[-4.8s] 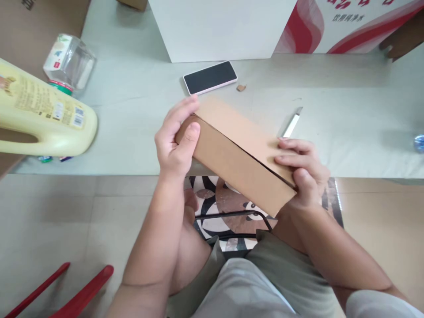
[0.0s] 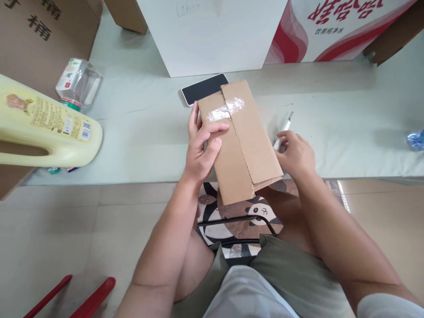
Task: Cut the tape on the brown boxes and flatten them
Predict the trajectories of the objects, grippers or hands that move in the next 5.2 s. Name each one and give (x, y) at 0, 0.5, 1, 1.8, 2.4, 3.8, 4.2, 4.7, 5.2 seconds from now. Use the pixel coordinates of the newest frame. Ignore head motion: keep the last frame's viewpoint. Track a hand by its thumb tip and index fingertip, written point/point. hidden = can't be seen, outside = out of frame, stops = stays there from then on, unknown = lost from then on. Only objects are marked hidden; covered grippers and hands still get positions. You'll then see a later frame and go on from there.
small brown cardboard box: (240, 141) (238, 143) (234, 143) (235, 142) (235, 143) (235, 143) (235, 142) (223, 132) (218, 123)
white utility knife: (283, 133) (359, 116) (260, 145) (258, 147) (257, 147) (274, 142) (276, 145) (325, 108) (278, 132)
left hand: (219, 144)/(226, 129) (218, 144)/(226, 130) (221, 144)/(231, 129) (224, 143)/(231, 130) (224, 142)/(230, 131) (222, 140)/(231, 130) (221, 141)/(231, 127) (200, 149)/(215, 139) (183, 129)/(189, 129)
right hand: (270, 148)/(275, 138) (314, 133)/(330, 110) (239, 145)/(245, 135) (241, 143)/(246, 136) (243, 143)/(245, 136) (254, 134)/(255, 133) (255, 137)/(258, 134) (265, 132)/(270, 114) (280, 147)/(276, 125)

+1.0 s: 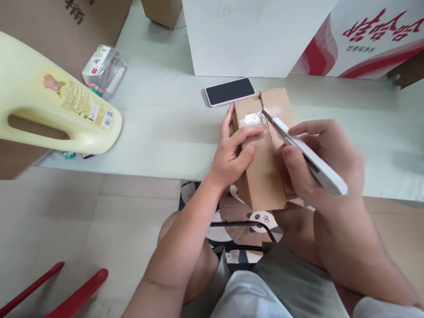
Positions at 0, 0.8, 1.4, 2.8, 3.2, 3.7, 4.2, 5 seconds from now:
small brown cardboard box: (266, 148) (267, 148) (266, 149) (268, 148) (268, 147) (265, 136) (248, 126) (259, 126)
white utility knife: (308, 155) (300, 155) (299, 156) (318, 153) (321, 156) (364, 124) (298, 142) hidden
left hand: (255, 147)/(262, 134) (257, 147)/(261, 135) (257, 146)/(260, 135) (258, 144)/(264, 134) (255, 145)/(264, 132) (244, 151)/(251, 142) (215, 128)/(216, 128) (219, 125)/(216, 119)
right hand: (281, 151)/(286, 141) (279, 149)/(283, 143) (281, 150)/(282, 143) (294, 142)/(293, 141) (297, 145)/(297, 143) (292, 140)/(299, 123) (298, 157)/(296, 135) (284, 158)/(298, 140)

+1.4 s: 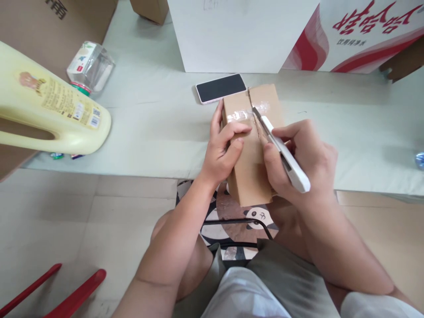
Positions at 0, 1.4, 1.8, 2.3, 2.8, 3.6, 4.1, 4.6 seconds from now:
small brown cardboard box: (254, 146) (253, 146) (252, 144) (241, 133) (232, 123) (246, 123) (253, 129) (238, 138)
white utility knife: (283, 152) (301, 149) (304, 152) (350, 119) (290, 138) hidden hidden hidden
left hand: (244, 144)/(248, 132) (244, 141)/(251, 131) (241, 142)/(251, 129) (226, 148)/(236, 139) (202, 126)/(205, 126) (204, 123)/(204, 116) (202, 125)/(201, 126) (194, 122)/(188, 134)
right hand: (266, 146)/(268, 140) (279, 138)/(278, 138) (281, 141)/(282, 139) (282, 137)/(288, 119) (290, 153)/(288, 131) (274, 155)/(288, 137) (315, 140)/(300, 145) (318, 143)/(305, 152)

